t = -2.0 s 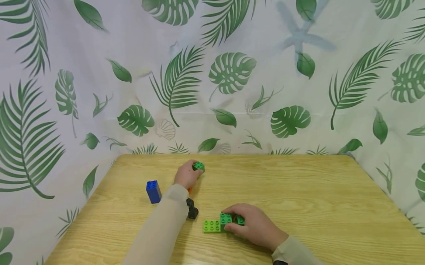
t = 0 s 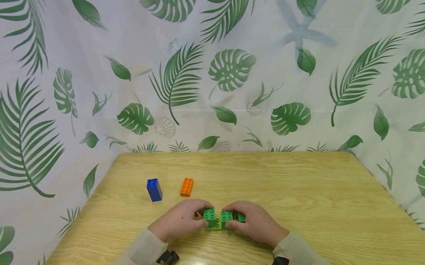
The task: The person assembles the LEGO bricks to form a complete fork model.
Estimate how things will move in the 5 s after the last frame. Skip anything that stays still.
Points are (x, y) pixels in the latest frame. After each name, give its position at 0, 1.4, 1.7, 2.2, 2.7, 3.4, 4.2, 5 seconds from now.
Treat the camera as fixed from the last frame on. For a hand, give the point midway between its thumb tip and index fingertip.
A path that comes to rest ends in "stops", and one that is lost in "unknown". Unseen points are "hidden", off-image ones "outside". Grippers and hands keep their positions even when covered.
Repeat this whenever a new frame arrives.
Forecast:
flat orange brick: (187, 187) (187, 187) (187, 187) (187, 187) (187, 187) (187, 187) (187, 186) (197, 191)
left hand: (218, 209) (218, 212) (219, 211) (221, 209) (221, 209) (216, 198) (198, 179) (202, 187)

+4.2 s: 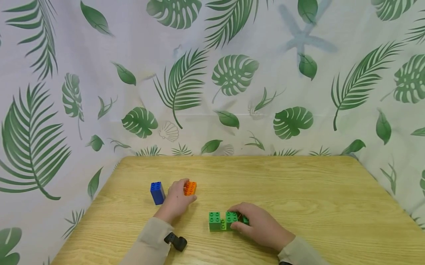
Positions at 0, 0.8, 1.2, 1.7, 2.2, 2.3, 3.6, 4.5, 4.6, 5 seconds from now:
green square brick: (214, 221) (215, 220) (216, 218) (217, 213) (218, 212) (218, 212) (215, 214) stops
lime plate with two green bricks: (231, 221) (232, 221) (232, 219) (235, 215) (236, 213) (236, 213) (232, 216) stops
flat orange brick: (190, 189) (200, 195) (211, 204) (226, 211) (231, 226) stops
left hand: (201, 182) (205, 190) (214, 198) (223, 206) (235, 214) (235, 213) (226, 209) stops
right hand: (234, 211) (235, 210) (235, 208) (237, 205) (238, 203) (238, 203) (237, 207) stops

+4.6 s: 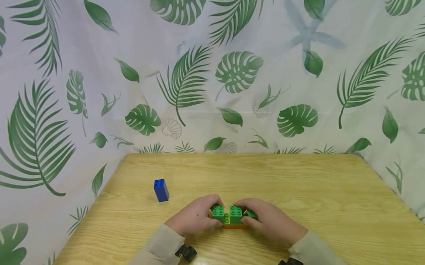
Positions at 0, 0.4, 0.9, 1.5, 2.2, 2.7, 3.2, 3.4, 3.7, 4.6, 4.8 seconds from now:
left hand: (228, 210) (228, 210) (237, 204) (238, 207) (233, 212) (233, 212) (234, 206) (232, 203) (222, 197) (176, 176) (173, 178)

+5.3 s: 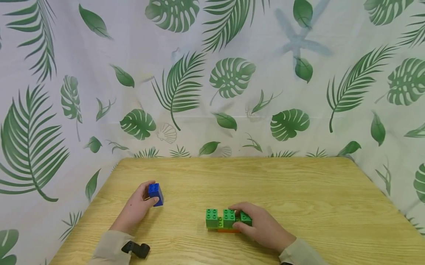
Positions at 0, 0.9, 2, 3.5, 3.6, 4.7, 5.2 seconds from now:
green square brick: (212, 218) (212, 215) (216, 198) (217, 203) (217, 203) (215, 204) (217, 206)
lime plate with two green bricks: (228, 220) (229, 218) (235, 203) (236, 206) stops
flat orange brick: (228, 231) (229, 230) (232, 216) (236, 218) stops
tall blue brick: (155, 194) (167, 198) (219, 221) (234, 229) stops
left hand: (168, 183) (178, 188) (228, 207) (233, 196) (233, 196) (231, 199) (232, 201)
right hand: (235, 209) (236, 206) (243, 192) (243, 196) stops

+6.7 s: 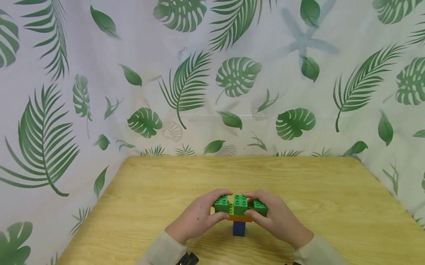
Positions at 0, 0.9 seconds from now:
green square brick: (222, 204) (223, 187)
lime plate with two green bricks: (240, 207) (240, 191)
flat orange brick: (240, 219) (240, 204)
left hand: (237, 198) (231, 180)
right hand: (247, 198) (255, 181)

